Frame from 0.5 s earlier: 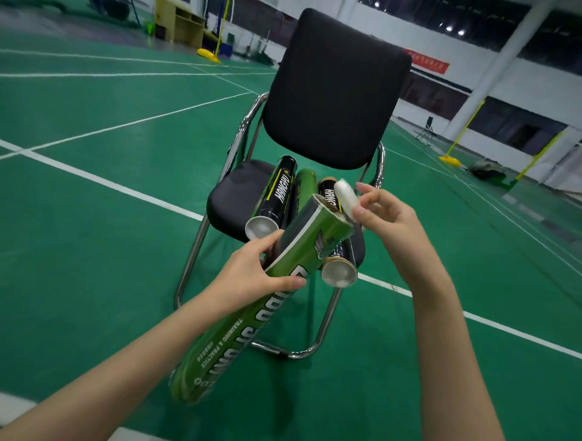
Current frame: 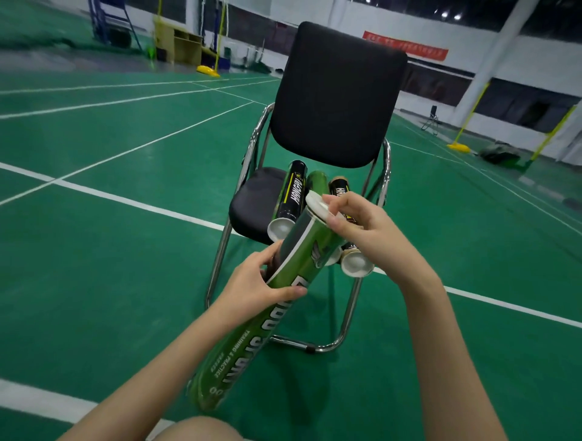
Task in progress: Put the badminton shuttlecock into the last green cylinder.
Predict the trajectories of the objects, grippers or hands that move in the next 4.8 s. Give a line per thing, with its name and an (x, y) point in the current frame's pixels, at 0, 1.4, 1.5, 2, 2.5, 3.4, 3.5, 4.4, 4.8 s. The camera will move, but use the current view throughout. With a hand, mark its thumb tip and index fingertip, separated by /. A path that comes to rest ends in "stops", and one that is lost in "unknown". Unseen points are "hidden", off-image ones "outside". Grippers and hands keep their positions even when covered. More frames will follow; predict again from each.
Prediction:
green shuttlecock tube: (268, 311) (261, 323) (262, 324) (279, 311) (285, 328) (287, 334) (287, 334) (286, 320) (292, 300)
white plastic tube cap: (319, 206) (313, 221) (313, 222) (316, 213) (306, 217) (307, 218) (307, 217) (311, 223) (316, 218)
left hand: (308, 292)/(296, 239) (302, 297)/(290, 244) (302, 300)/(292, 247) (318, 284)/(301, 192) (317, 290)/(297, 204) (316, 292)/(296, 209) (315, 292)/(296, 212) (302, 252)/(300, 215) (296, 201)/(316, 204)
right hand: (324, 216)/(327, 222) (308, 248)/(304, 206) (307, 247)/(304, 212) (303, 240)/(302, 210) (294, 251)/(296, 210) (291, 250)/(309, 207) (288, 255)/(306, 208) (284, 270)/(323, 208) (285, 268)/(327, 213)

